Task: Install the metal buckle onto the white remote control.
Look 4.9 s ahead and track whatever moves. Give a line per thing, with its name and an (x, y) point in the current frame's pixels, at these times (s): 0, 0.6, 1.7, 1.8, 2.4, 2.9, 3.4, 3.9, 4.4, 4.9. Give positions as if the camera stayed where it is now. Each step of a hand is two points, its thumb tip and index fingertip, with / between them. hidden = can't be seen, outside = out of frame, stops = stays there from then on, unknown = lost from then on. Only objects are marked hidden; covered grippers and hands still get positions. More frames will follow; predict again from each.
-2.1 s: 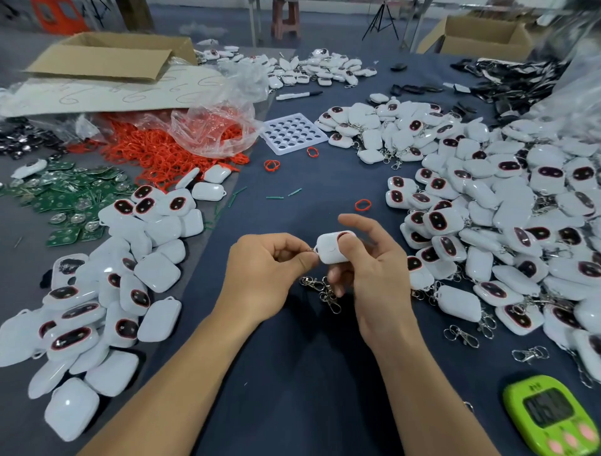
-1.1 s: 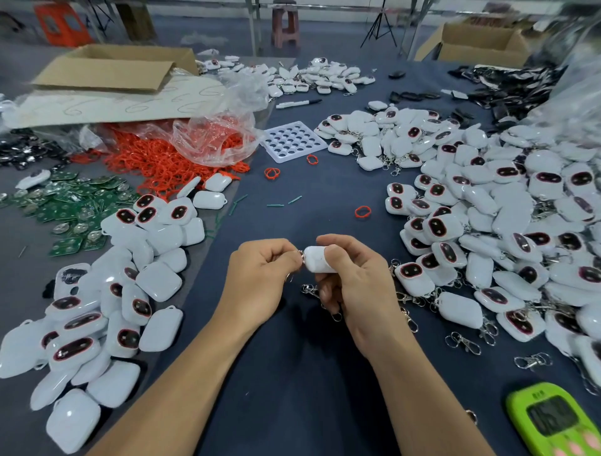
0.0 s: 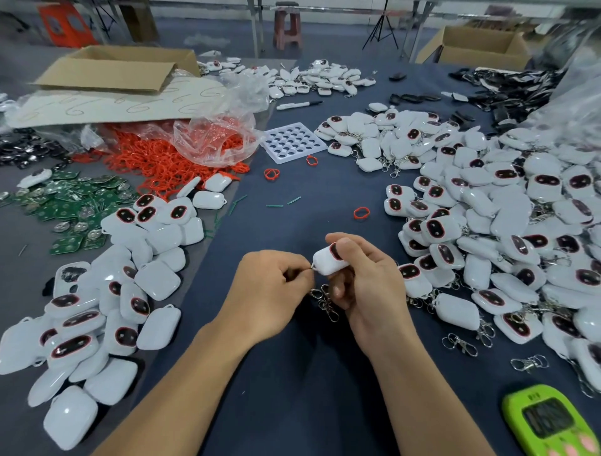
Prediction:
white remote control: hidden hidden (246, 241) (256, 241) (315, 252) (350, 241) (351, 247) (335, 258) (350, 257) (357, 258)
white remote control: hidden hidden hidden (260, 250) (295, 285) (263, 249) (252, 248) stops
metal buckle: (312, 268) (310, 246) hidden hidden hidden hidden hidden hidden hidden hidden
metal buckle: hidden hidden hidden hidden hidden hidden (326, 302) (309, 254) (311, 259) (315, 259)
left hand: (308, 272)/(303, 288) (280, 253)/(289, 236) (240, 256)/(261, 216) (251, 258)/(276, 221) (312, 251)/(307, 229) (264, 252)/(271, 230) (324, 302)/(324, 294) (303, 255)/(305, 264) (302, 262)/(310, 253) (303, 260)/(316, 265)
right hand: (334, 248)/(325, 242) (324, 259)/(313, 248) (323, 270)/(310, 247) (323, 269)/(310, 247) (298, 263)/(300, 251) (332, 246)/(312, 240) (329, 258)/(316, 249) (315, 266)/(301, 256) (320, 261)/(317, 255) (325, 262)/(321, 257)

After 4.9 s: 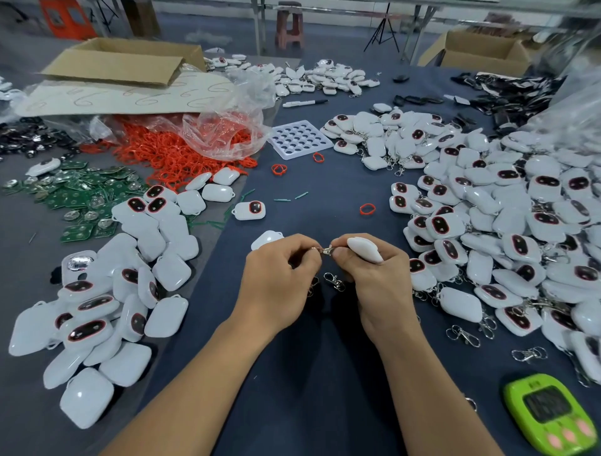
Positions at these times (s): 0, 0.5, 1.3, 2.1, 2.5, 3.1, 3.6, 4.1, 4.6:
white remote control: (365, 250) (350, 252) (355, 248) (347, 257) (362, 236) (341, 249) (335, 254) (337, 256) (347, 248)
metal buckle: (325, 251) (319, 248) (329, 246) (323, 263) (317, 261) (309, 264) (312, 267) (312, 271) (320, 272)
left hand: (312, 252)/(326, 257) (312, 245)/(320, 243) (321, 248)/(333, 244) (314, 271)/(327, 264) (311, 269)/(316, 265) (311, 270)/(315, 272) (314, 273)/(324, 272) (319, 283)/(326, 278) (326, 275)/(327, 267)
right hand: (334, 254)/(331, 249) (326, 250)/(325, 249) (332, 252)/(324, 249) (323, 268)/(320, 271) (355, 239)/(334, 229) (337, 244)/(338, 235) (332, 251)/(326, 243) (336, 251)/(329, 243) (349, 243)/(343, 238)

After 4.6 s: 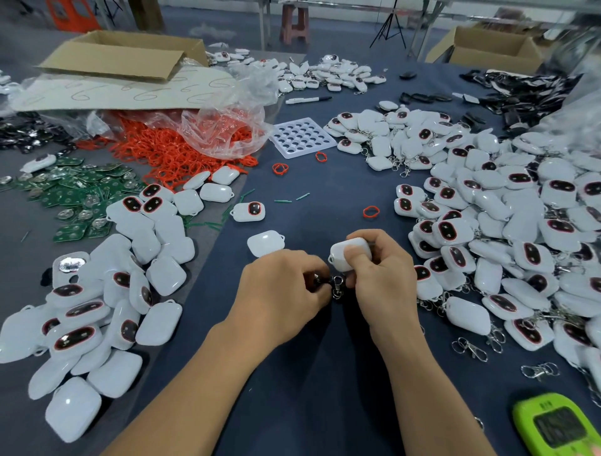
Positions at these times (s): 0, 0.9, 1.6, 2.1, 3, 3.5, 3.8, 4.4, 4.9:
white remote control: (349, 254) (351, 273) (346, 273) (346, 275) (345, 286) (347, 264) (341, 263) (338, 262) (337, 269)
metal buckle: (320, 278) (333, 253) (323, 258) (324, 265) (324, 281) (310, 272) stops
left hand: (326, 282)/(328, 274) (328, 258)/(336, 247) (316, 259)/(322, 254) (321, 264)/(327, 256) (317, 284)/(328, 282) (303, 270)/(301, 273) (307, 274)/(308, 277) (312, 277)/(318, 280) (315, 272)/(315, 276)
right hand: (351, 249)/(345, 243) (334, 262)/(331, 259) (325, 265)/(323, 264) (331, 261)/(325, 262) (328, 279)/(323, 284) (339, 263)/(334, 245) (337, 263)/(344, 254) (337, 256)/(333, 252) (333, 261)/(331, 262)

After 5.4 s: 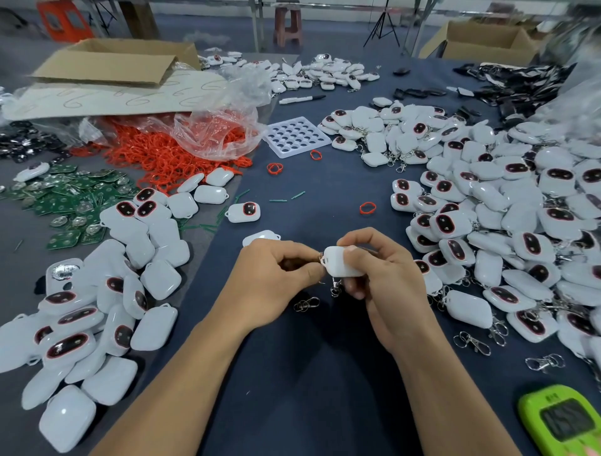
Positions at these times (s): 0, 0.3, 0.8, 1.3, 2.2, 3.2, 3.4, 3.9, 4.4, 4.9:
white remote control: (343, 261) (347, 261) (350, 268) (344, 257) (351, 259) (350, 263) (354, 258) (349, 263) (352, 248) outside
white remote control: (260, 238) (260, 238) (260, 238) (260, 238) (260, 238) (260, 238) (260, 238) (260, 238) (265, 241) (286, 239)
metal buckle: (321, 261) (324, 256) (331, 274) (320, 267) (332, 262) (331, 273) (334, 265) (329, 271) (334, 241) hidden
left hand: (324, 267)/(330, 261) (323, 263)/(329, 252) (328, 275)/(329, 277) (335, 258)/(332, 268) (333, 263)/(337, 274) (324, 273)/(317, 287) (334, 271)/(326, 289) (326, 274)/(313, 295) (272, 253)/(274, 223) (289, 232)/(297, 237)
right hand: (343, 256)/(339, 250) (343, 254)/(341, 251) (348, 256)/(342, 253) (343, 244)/(336, 241) (347, 248)/(341, 240) (349, 251)/(340, 247) (355, 247)/(349, 243) (348, 250)/(341, 244) (347, 263)/(345, 234) (376, 252)/(382, 209)

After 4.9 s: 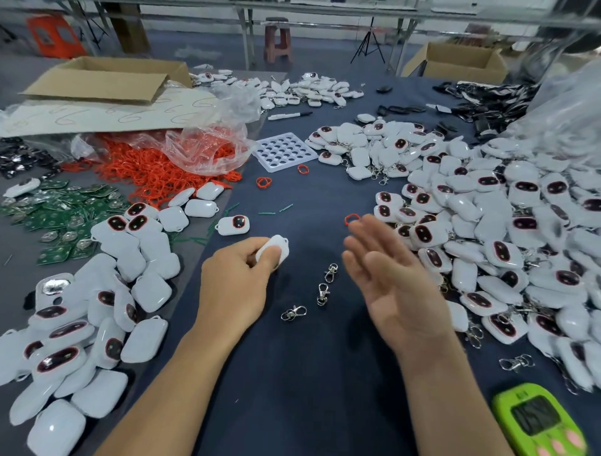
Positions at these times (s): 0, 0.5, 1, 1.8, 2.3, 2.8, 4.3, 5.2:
white remote control: (272, 251) (328, 264) (349, 274) (328, 287) (338, 285) (340, 286) (338, 272) (313, 282)
metal buckle: (294, 313) (294, 313) (294, 320) (299, 279) (301, 281) (304, 289) (281, 283) (289, 287)
left hand: (277, 244)/(284, 249) (315, 280)/(313, 263) (284, 322)/(295, 313) (294, 276)/(295, 256) (289, 275)/(302, 269) (298, 283)/(309, 268) (278, 284)/(278, 285) (288, 291)/(293, 291)
right hand: (358, 262)/(364, 221) (334, 254)/(325, 262) (324, 271)/(340, 272) (302, 286)/(297, 285) (308, 282)/(304, 279) (310, 284)/(305, 282) (323, 283)/(326, 273) (313, 279)/(313, 274)

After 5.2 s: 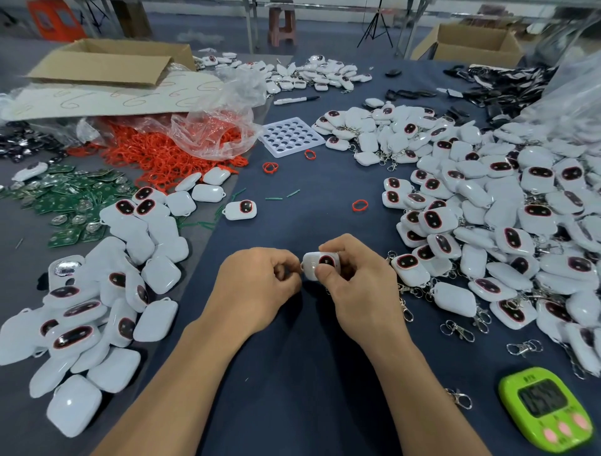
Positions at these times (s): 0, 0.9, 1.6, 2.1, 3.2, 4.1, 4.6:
white remote control: (321, 266) (316, 271) (332, 266) (332, 263) (333, 261) (328, 269) (318, 271)
metal buckle: (297, 271) (297, 273) (311, 266) (313, 268) (313, 269) (310, 278) (294, 270)
left hand: (295, 275)/(301, 276) (303, 270)/(290, 275) (306, 267)/(316, 268) (319, 276)/(326, 270) (315, 273)/(314, 286) (307, 274)/(305, 294) (270, 259)/(276, 242)
right hand: (321, 264)/(321, 258) (306, 264)/(316, 269) (332, 263)/(329, 255) (334, 259)/(326, 251) (330, 259)/(326, 242) (326, 268)/(318, 255) (316, 274)/(309, 257)

